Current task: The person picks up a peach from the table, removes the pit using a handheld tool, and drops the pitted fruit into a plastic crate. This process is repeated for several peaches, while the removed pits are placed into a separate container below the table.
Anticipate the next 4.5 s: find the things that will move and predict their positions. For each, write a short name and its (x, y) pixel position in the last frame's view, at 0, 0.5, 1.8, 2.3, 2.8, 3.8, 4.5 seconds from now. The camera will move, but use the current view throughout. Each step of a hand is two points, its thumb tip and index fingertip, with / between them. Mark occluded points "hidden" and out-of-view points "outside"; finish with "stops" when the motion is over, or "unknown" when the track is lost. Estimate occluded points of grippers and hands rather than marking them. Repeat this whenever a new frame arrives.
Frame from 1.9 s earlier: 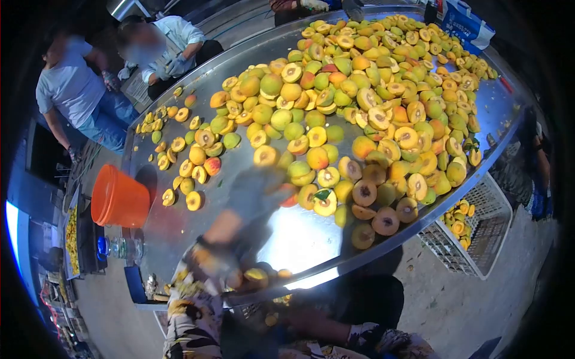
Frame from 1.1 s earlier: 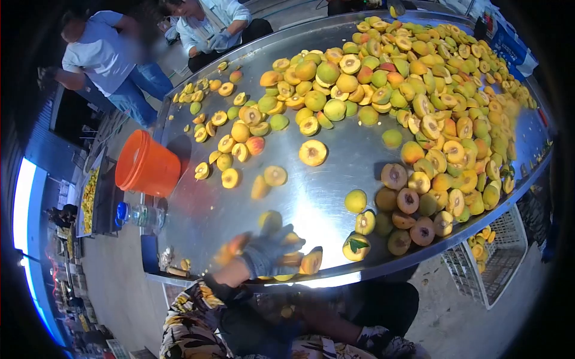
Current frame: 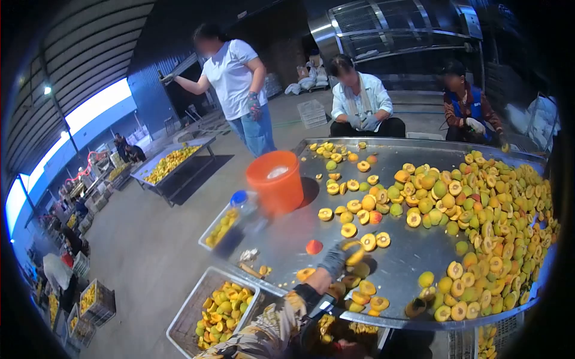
red-handled pitting tool: hidden (326, 336) (328, 338) (324, 341) (316, 346) (316, 348) (309, 346)
yellow peach half: (354, 254) (303, 342) (320, 322) (315, 323) (316, 331) stops
left hand: (358, 249)/(359, 245) (316, 317)/(321, 321) (325, 321)/(327, 311) (307, 304)/(323, 307) (319, 318)/(323, 314) (327, 323)/(329, 322) (320, 321)/(323, 319)
right hand: (334, 353)/(338, 346) (314, 343)/(319, 333) (324, 344)/(334, 337) (315, 345)/(327, 343) (313, 354)/(318, 349) (311, 354)/(314, 348) (297, 358)/(297, 353)

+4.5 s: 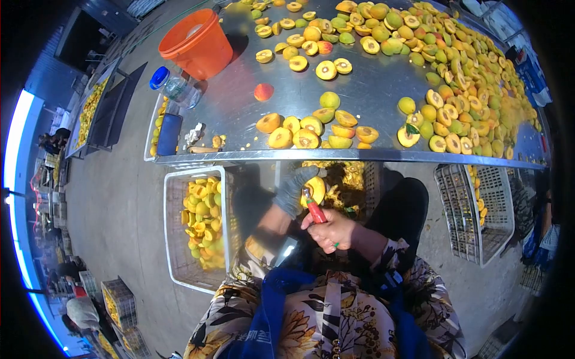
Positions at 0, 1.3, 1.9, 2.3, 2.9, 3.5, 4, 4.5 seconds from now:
red-handled pitting tool: (314, 209) (354, 169) (354, 169) (345, 178) (349, 167) (333, 193) (328, 199) (323, 209)
yellow peach half: (280, 138) (312, 140) (326, 166) (305, 169) (328, 173) (312, 172) (320, 177) (313, 187)
left hand: (313, 169)/(315, 167) (322, 155)/(313, 117) (317, 154)/(331, 158) (290, 153)/(308, 154) (317, 155)/(325, 151) (297, 154)/(307, 153) (308, 165)/(310, 158) (310, 160)/(316, 159)
right hand: (309, 232)/(305, 226) (341, 179)/(340, 173) (337, 177)/(336, 173) (338, 179)/(348, 162) (331, 180)/(335, 159) (323, 202)/(336, 182) (321, 209)/(331, 198) (318, 219)/(321, 208)

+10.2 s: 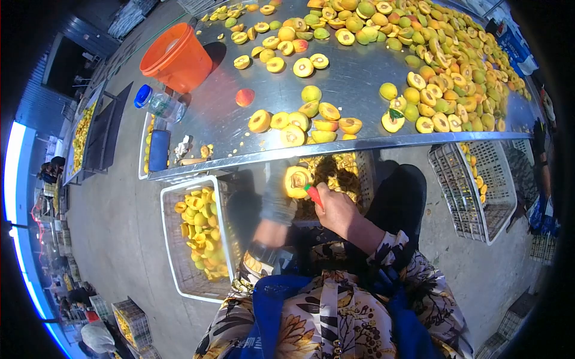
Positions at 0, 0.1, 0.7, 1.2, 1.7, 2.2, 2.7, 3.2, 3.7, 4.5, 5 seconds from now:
red-handled pitting tool: (314, 194) (314, 194) (310, 203) (310, 199) (309, 205) (309, 207) (306, 205) (319, 202) (310, 203) (316, 197) (315, 200)
left hand: (281, 163)/(291, 160) (282, 162)/(291, 160) (284, 162)/(296, 162) (286, 160)/(292, 157) (298, 163)/(294, 158) (288, 163)/(298, 163) (295, 164)/(298, 166) (302, 172)/(310, 171) (291, 165)/(297, 162) (284, 162)/(290, 156) (292, 169)/(299, 161)
right hand: (317, 207)/(320, 194) (317, 207)/(320, 195) (316, 215)/(317, 203) (311, 211)/(307, 201) (310, 216)/(308, 207) (309, 224)/(304, 216) (302, 221)/(300, 210) (325, 211)/(322, 196) (311, 215)/(310, 206) (313, 205)/(319, 196) (317, 211)/(319, 202)

